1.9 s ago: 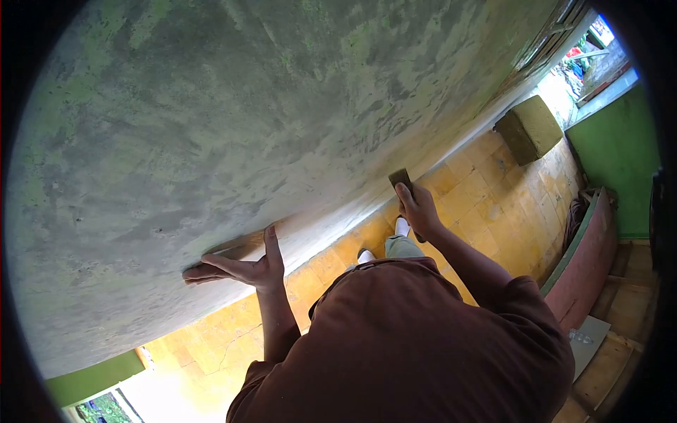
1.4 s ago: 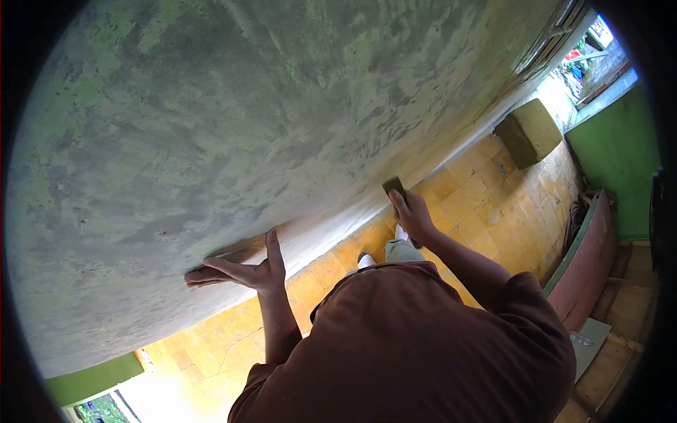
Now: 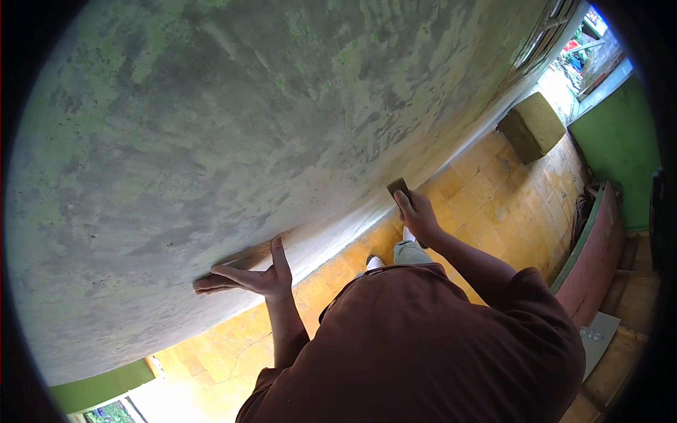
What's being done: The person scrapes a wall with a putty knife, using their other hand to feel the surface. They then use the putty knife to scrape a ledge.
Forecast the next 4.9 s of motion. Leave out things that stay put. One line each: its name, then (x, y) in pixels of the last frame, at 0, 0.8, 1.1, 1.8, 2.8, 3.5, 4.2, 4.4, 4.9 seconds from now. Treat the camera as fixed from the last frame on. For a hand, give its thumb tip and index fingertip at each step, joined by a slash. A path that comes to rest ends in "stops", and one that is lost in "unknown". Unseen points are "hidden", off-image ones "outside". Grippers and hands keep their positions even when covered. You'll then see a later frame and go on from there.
putty knife with green handle: (406, 207) (407, 212) (406, 203) (400, 194) (404, 200) (410, 207) (408, 209) (401, 195) (407, 202)
right hand: (397, 193)/(401, 210) (396, 196)/(400, 212) (398, 187)/(401, 206) (392, 181)/(392, 200) (391, 184)/(397, 203) (397, 188)/(403, 205) (396, 191)/(400, 209) (390, 181)/(395, 199) (397, 188)/(401, 204)

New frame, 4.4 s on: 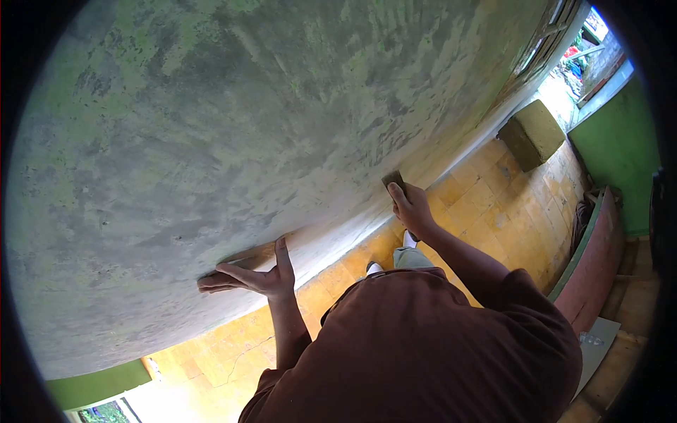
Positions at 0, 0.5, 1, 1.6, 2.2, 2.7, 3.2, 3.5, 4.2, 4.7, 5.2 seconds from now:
putty knife with green handle: (402, 200) (408, 207) (407, 210) (407, 203) (400, 200) (403, 202) (412, 212) (410, 205) (404, 202) (408, 215) (401, 198)
right hand: (392, 186)/(396, 204) (398, 193)/(402, 209) (393, 191)/(399, 206) (397, 191)/(399, 207) (389, 188)/(394, 207) (392, 187)/(396, 206) (399, 195)/(404, 213) (401, 191)/(404, 210) (392, 187)/(396, 205) (394, 199)/(401, 217) (389, 190)/(396, 205)

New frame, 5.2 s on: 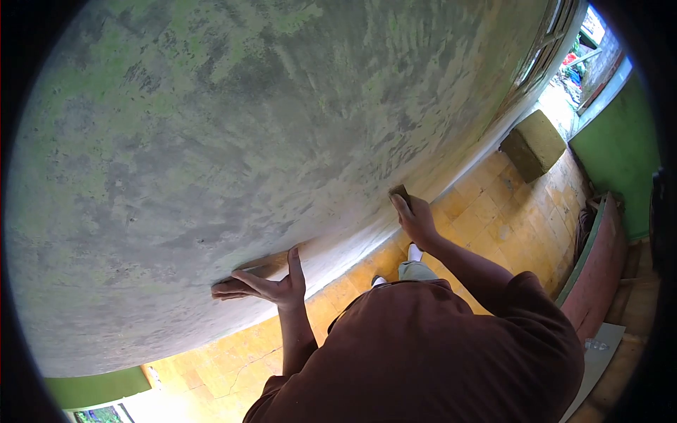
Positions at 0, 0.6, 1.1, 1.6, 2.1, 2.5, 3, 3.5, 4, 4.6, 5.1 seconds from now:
putty knife with green handle: (407, 210) (413, 221) (413, 225) (406, 209) (413, 214) (409, 219) (395, 248) (424, 222) (471, 254) (441, 223) (440, 224)
right hand: (396, 202)/(402, 217) (401, 209)/(405, 223) (398, 208)/(404, 220) (395, 200)/(398, 212) (402, 201)/(404, 217) (398, 204)/(400, 223) (393, 259)/(397, 252) (478, 201)/(428, 200) (463, 284)/(468, 267) (426, 246)/(439, 237) (437, 252)/(446, 240)

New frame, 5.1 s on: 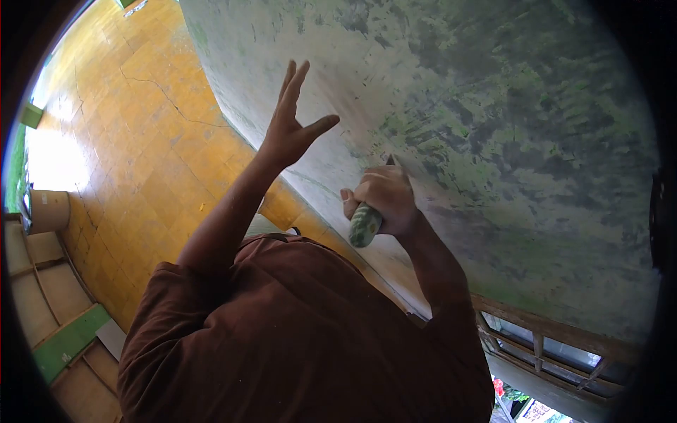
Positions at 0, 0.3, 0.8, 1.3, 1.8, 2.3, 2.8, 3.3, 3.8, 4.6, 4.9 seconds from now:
putty knife with green handle: (377, 201) (376, 196) (367, 198) (368, 196) (373, 191) (368, 202) (370, 215) (367, 239) (374, 234) stops
left hand: (335, 120)/(307, 65) (357, 113)/(322, 44) unknown
right hand: (341, 205)/(359, 212) (341, 194)/(363, 199) (333, 194)/(356, 203) (339, 183)/(359, 194) (335, 193)/(358, 204) (334, 195)/(355, 206) (343, 193)/(364, 205) (332, 226)/(358, 236) (335, 232)/(359, 237) (347, 213)/(368, 223) (341, 221)/(368, 229)

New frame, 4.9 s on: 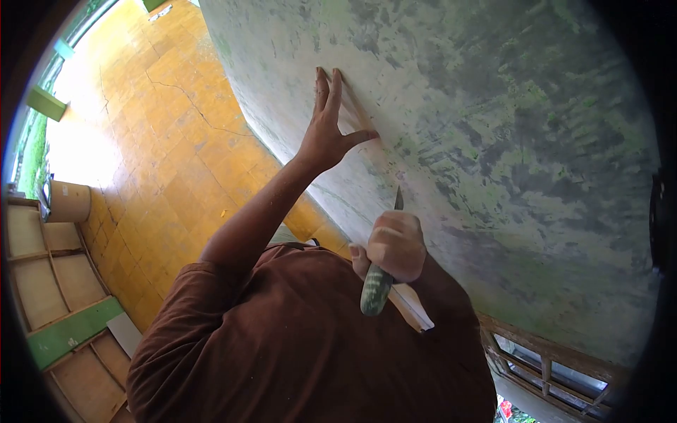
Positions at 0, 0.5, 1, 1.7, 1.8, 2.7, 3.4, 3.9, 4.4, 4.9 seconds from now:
putty knife with green handle: (385, 254) (379, 255) (374, 246) (373, 233) (372, 248) (376, 245) (386, 226) (386, 221) (384, 226) (389, 245)
right hand: (350, 239)/(375, 248) (347, 243)/(368, 257) (346, 225)/(364, 244) (345, 225)/(362, 232) (341, 237)/(363, 243) (351, 229)/(372, 244) (357, 221)/(377, 231) (355, 223)/(370, 228) (360, 209)/(380, 222) (359, 235)/(375, 245)

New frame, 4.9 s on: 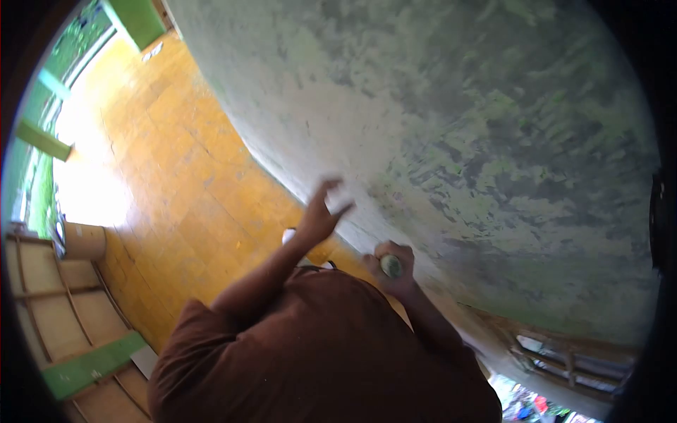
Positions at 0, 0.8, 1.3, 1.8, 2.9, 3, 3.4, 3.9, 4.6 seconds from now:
putty knife with green handle: (391, 262) (392, 257) (365, 254) (377, 222) (371, 231) (380, 223) (384, 221) (382, 230) (357, 235)
left hand: (353, 207)/(341, 181) (390, 253)/(395, 249) (297, 119)/(308, 105) (307, 56)/(285, 14) (306, 56)/(290, 17) stops
right hand: (363, 256)/(379, 264) (389, 284)/(385, 272) (374, 243)/(361, 245) (387, 210)/(370, 220) (376, 220)/(362, 231) (392, 210)/(375, 220) (394, 210)/(374, 220) (392, 215)/(371, 224) (366, 218)/(352, 229)

